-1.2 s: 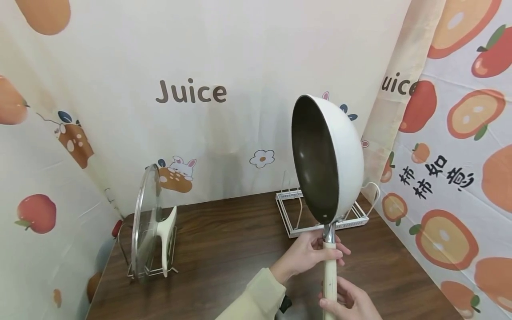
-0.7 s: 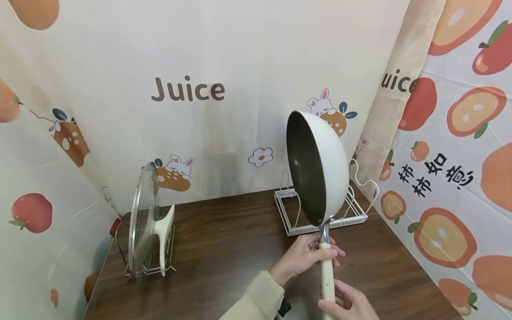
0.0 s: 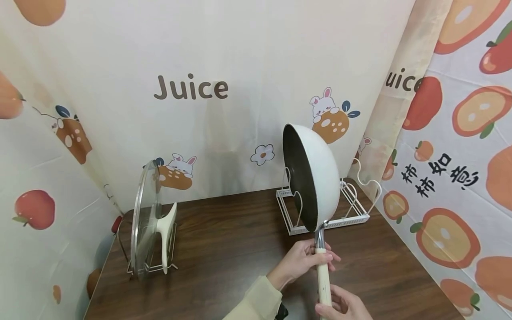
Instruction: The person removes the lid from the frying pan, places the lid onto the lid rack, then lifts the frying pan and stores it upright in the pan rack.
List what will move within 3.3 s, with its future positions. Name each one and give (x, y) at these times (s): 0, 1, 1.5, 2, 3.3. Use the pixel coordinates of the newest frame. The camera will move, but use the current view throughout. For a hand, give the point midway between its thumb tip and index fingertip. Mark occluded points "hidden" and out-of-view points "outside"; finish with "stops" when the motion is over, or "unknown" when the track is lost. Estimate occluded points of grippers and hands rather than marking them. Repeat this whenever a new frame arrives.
white frying pan with cream handle: (312, 185) (304, 194) (300, 193) stops
left hand: (336, 257) (328, 261) (327, 255) (318, 252) (263, 227)
right hand: (320, 301) (316, 302) (317, 298) (319, 286) (314, 235)

